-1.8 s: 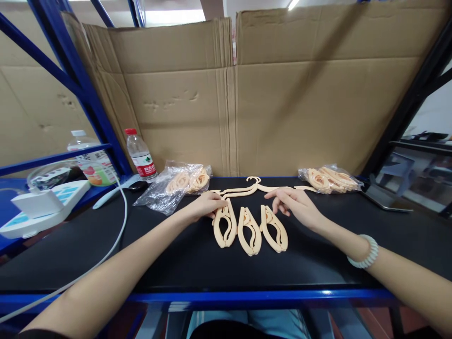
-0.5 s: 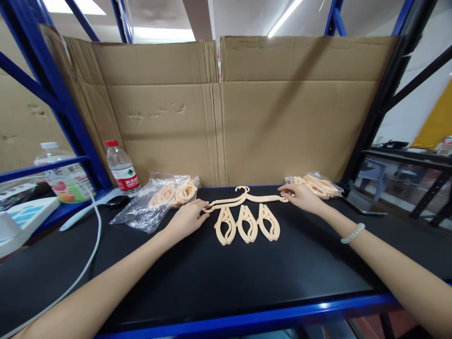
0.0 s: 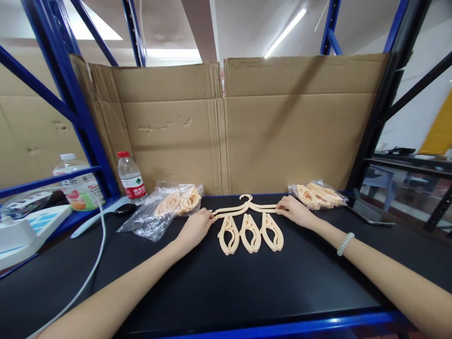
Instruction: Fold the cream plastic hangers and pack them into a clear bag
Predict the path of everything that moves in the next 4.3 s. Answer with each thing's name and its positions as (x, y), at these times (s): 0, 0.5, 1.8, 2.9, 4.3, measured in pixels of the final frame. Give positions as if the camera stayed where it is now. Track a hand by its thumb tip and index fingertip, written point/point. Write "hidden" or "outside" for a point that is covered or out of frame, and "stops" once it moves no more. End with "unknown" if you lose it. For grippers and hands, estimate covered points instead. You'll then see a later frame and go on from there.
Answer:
cream folding plastic hanger: (248, 207) (247, 202) (244, 202) (240, 201) (245, 240)
left hand: (212, 218)/(213, 222) (207, 204)/(209, 206) (220, 216)/(221, 207) (213, 207)/(208, 205) (240, 225)/(241, 223)
right hand: (277, 210)/(278, 212) (279, 199)/(279, 204) (286, 199)/(278, 200) (280, 196)/(276, 190) (251, 232)/(241, 221)

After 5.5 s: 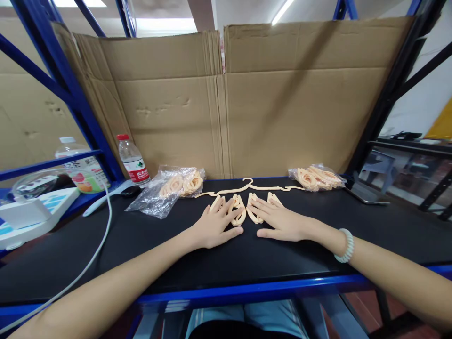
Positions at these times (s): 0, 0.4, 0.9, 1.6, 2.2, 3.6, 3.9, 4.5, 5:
cream folding plastic hanger: (249, 186) (249, 186) (251, 184) (240, 175) (240, 187) (251, 203) (252, 223) (255, 218) (254, 227)
left hand: (242, 231)/(244, 210) (225, 195)/(226, 190) (205, 187)/(203, 185) (212, 182)/(205, 176) (227, 196)/(222, 189) (227, 198)/(223, 186) (243, 213)/(236, 203) (246, 213)/(239, 204) (246, 208)/(244, 208)
right hand: (256, 237)/(247, 208) (278, 185)/(272, 179) (278, 187)/(278, 189) (275, 183)/(274, 185) (278, 182)/(273, 183) (279, 180)/(276, 174) (256, 207)/(248, 188) (255, 209)/(250, 188) (254, 215)/(239, 198)

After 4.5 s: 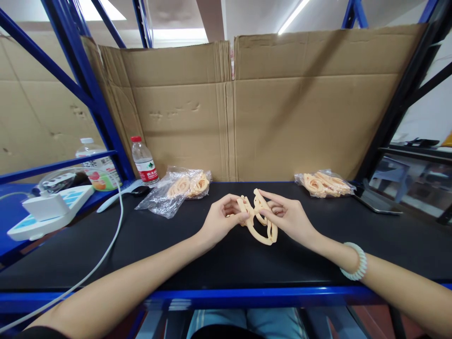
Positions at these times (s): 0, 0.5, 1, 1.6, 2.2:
cream folding plastic hanger: (260, 221) (259, 230) (207, 211) (205, 221) (208, 212)
left hand: (252, 216)/(245, 206) (252, 211)/(250, 210) (211, 196)/(206, 199) (221, 207)/(213, 196) (223, 237)/(227, 211)
right hand: (261, 212)/(256, 191) (259, 218)/(245, 201) (272, 196)/(262, 197) (272, 200)/(264, 202) (273, 202)/(265, 194)

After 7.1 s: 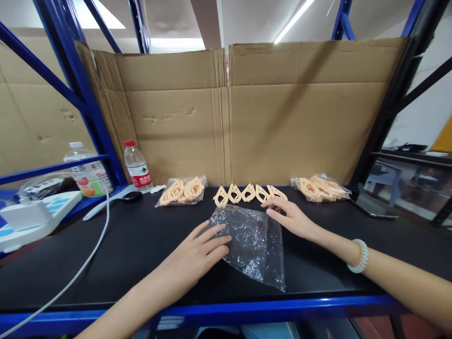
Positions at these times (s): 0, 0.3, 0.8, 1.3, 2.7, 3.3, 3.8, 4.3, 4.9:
cream folding plastic hanger: (278, 195) (278, 195) (278, 195) (278, 195) (298, 231) (297, 231) (315, 264) (297, 257) (260, 260)
clear plastic bag: (249, 245) (241, 239) (241, 233) (249, 234) (257, 234) (257, 235) (256, 235) (251, 235) (258, 228)
left hand: (210, 256)/(228, 255) (221, 255)/(232, 243) (231, 264)/(248, 260) (235, 255)/(249, 246) (243, 265)/(255, 257) (245, 267)/(255, 257) (238, 266)/(256, 257) (232, 270)/(257, 250) (231, 271)/(257, 239)
right hand: (268, 209)/(263, 208) (278, 248)/(275, 252) (279, 263)/(270, 262) (283, 191)/(275, 193) (322, 270)/(302, 246) (312, 261)/(297, 250) (367, 328)/(330, 300) outside/(333, 312) (287, 302)/(253, 282)

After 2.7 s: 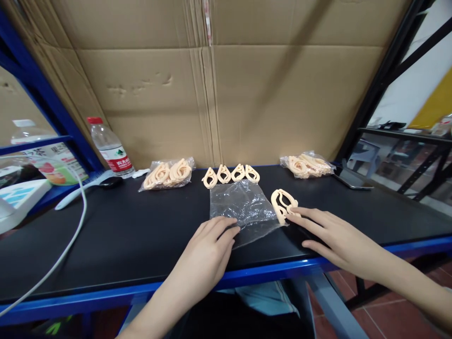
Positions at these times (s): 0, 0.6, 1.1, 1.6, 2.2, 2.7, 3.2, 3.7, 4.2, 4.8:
cream folding plastic hanger: (284, 205) (283, 206) (298, 233) (281, 228) (245, 234) (243, 239) (242, 225) (251, 206) (253, 198) (251, 194)
left hand: (230, 240)/(242, 232) (232, 242)/(242, 232) (226, 241)/(243, 232) (220, 246)/(244, 225) (219, 247)/(244, 216) (224, 231)/(236, 216) (220, 233)/(226, 211) (220, 236)/(229, 206) (222, 235)/(232, 205) (221, 237)/(234, 204)
right hand: (304, 237)/(286, 218) (295, 231)/(282, 222) (338, 279)/(309, 262) (337, 313)/(312, 272) (270, 269)/(238, 255) (258, 281)/(250, 286) (244, 255)/(240, 254) (256, 230)/(251, 226) (259, 221)/(256, 217) (252, 220)/(250, 213)

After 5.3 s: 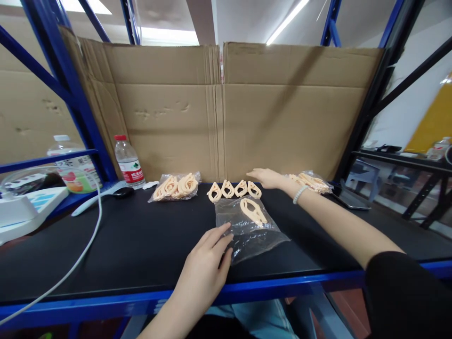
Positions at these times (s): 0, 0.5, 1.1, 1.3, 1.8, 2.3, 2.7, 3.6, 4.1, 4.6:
cream folding plastic hanger: (254, 189) (268, 196) (284, 206) (285, 205) (290, 238) (291, 243) (232, 228) (229, 215) stops
cream folding plastic hanger: (241, 188) (241, 188) (241, 188) (241, 188) (241, 188) (241, 188) (241, 188) (241, 190) (256, 190) (268, 210)
left hand: (226, 249)/(236, 239) (226, 251)/(238, 237) (228, 251)/(236, 234) (228, 251)/(236, 234) (228, 251)/(236, 235) (226, 250)/(235, 230) (217, 251)/(234, 223) (224, 253)/(234, 229) (226, 254)/(236, 233) (226, 254)/(237, 233)
right hand: (259, 180)/(246, 175) (281, 198)/(278, 197) (305, 225)/(288, 217) (305, 223)/(290, 216) (313, 285)/(292, 263) (349, 321)/(324, 280) (234, 254)/(231, 252) (255, 191)/(238, 187) (268, 188)/(258, 189) (284, 221)/(274, 217)

